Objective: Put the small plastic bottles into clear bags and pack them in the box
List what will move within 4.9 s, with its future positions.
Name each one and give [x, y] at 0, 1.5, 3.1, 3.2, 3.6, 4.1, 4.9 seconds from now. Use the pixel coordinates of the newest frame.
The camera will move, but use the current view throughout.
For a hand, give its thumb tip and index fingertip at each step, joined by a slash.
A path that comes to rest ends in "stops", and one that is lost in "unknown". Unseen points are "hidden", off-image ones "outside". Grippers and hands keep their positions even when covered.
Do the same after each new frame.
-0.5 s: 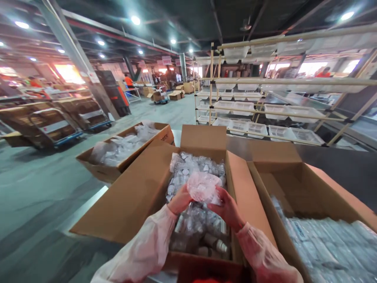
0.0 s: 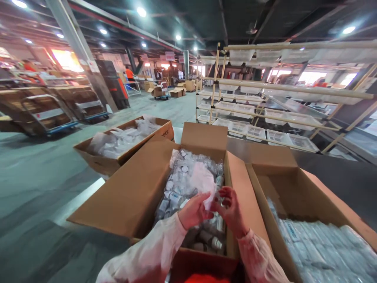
small white bottle in a bubble bag: [203, 186] [207, 192] [203, 214] [208, 218] [218, 197] [220, 201] [222, 216]
left hand: [212, 195]/[215, 197] [208, 220]/[203, 217] [201, 203]/[204, 207] unknown
right hand: [212, 202]/[217, 190] [206, 204]/[194, 195] [211, 228]/[215, 208] [215, 226]/[220, 195] [230, 210]/[227, 201] [232, 229]/[222, 207] [221, 225]/[221, 209]

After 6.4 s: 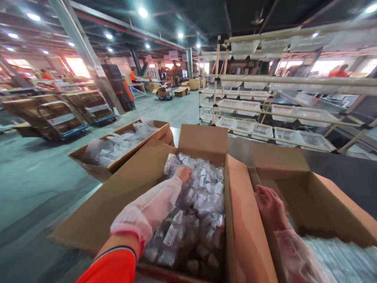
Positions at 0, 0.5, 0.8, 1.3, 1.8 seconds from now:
small white bottle in a bubble bag: hidden [199, 190] [205, 206] [205, 227] [210, 208]
left hand: [195, 170]/[194, 170] [187, 190]/[189, 188] [199, 197]/[198, 191] [217, 211]/[217, 213] [184, 195]/[190, 182]
right hand: [256, 194]/[255, 188] [210, 195]/[208, 192] [209, 230]/[208, 210] [211, 237]/[216, 201] [212, 231]/[215, 235]

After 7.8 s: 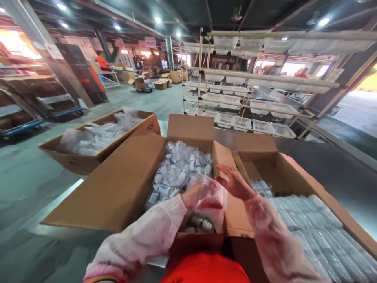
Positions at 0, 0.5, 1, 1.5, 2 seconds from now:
small white bottle in a bubble bag: hidden [209, 200] [211, 181] [214, 173] [210, 189]
right hand: [214, 182]/[212, 175] [216, 185]/[218, 189] [231, 173]/[231, 173] [222, 199]/[217, 188] [221, 191]/[223, 186]

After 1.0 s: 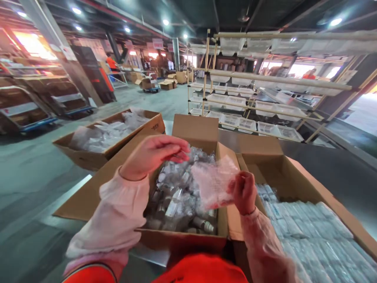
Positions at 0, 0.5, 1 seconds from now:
small white bottle in a bubble bag: [215, 183] [218, 175] [214, 191]
left hand: [188, 160]/[193, 151] [211, 187]/[212, 186] [209, 188]/[211, 185]
right hand: [235, 176]/[235, 176] [226, 202]/[221, 190] [225, 193]/[226, 189]

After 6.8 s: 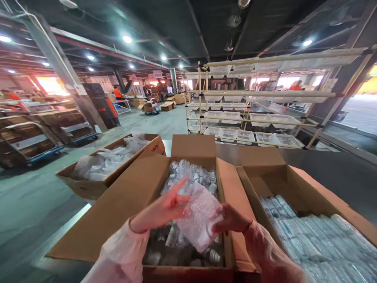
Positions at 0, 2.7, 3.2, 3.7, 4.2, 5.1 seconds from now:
small white bottle in a bubble bag: [200, 217] [279, 198] [284, 203] stops
small white bottle in a bubble bag: hidden hidden hidden [163, 203] [193, 195] [200, 190]
left hand: [187, 207]/[190, 178] [185, 198]/[185, 198] [178, 211]/[178, 213] [160, 189]/[160, 194] [189, 200]/[191, 198] [182, 197]/[182, 200]
right hand: [212, 228]/[215, 224] [271, 181]/[272, 184] [201, 214]/[195, 209] [167, 220]/[166, 204] [199, 188]/[200, 193] [203, 208]/[205, 205]

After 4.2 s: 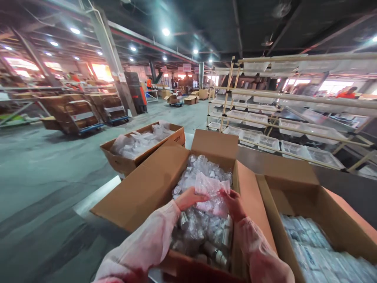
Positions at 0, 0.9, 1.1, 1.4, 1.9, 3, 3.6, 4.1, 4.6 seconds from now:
small white bottle in a bubble bag: [212, 195] [221, 193] [226, 189] [223, 195] [226, 202] [221, 231] [217, 235] [217, 231] [217, 201]
left hand: [209, 200]/[209, 197] [203, 195]/[201, 197] [199, 193]/[199, 194] [206, 199]/[206, 189] [204, 206]/[201, 209] [213, 234]/[218, 226] [212, 227]/[208, 228] unknown
right hand: [220, 189]/[219, 195] [223, 212]/[224, 208] [227, 208]/[228, 206] [227, 214]/[228, 211] [233, 215]/[233, 215] [223, 223]/[223, 223] [222, 215]/[218, 216] [224, 211]/[223, 210] [228, 209]/[227, 212]

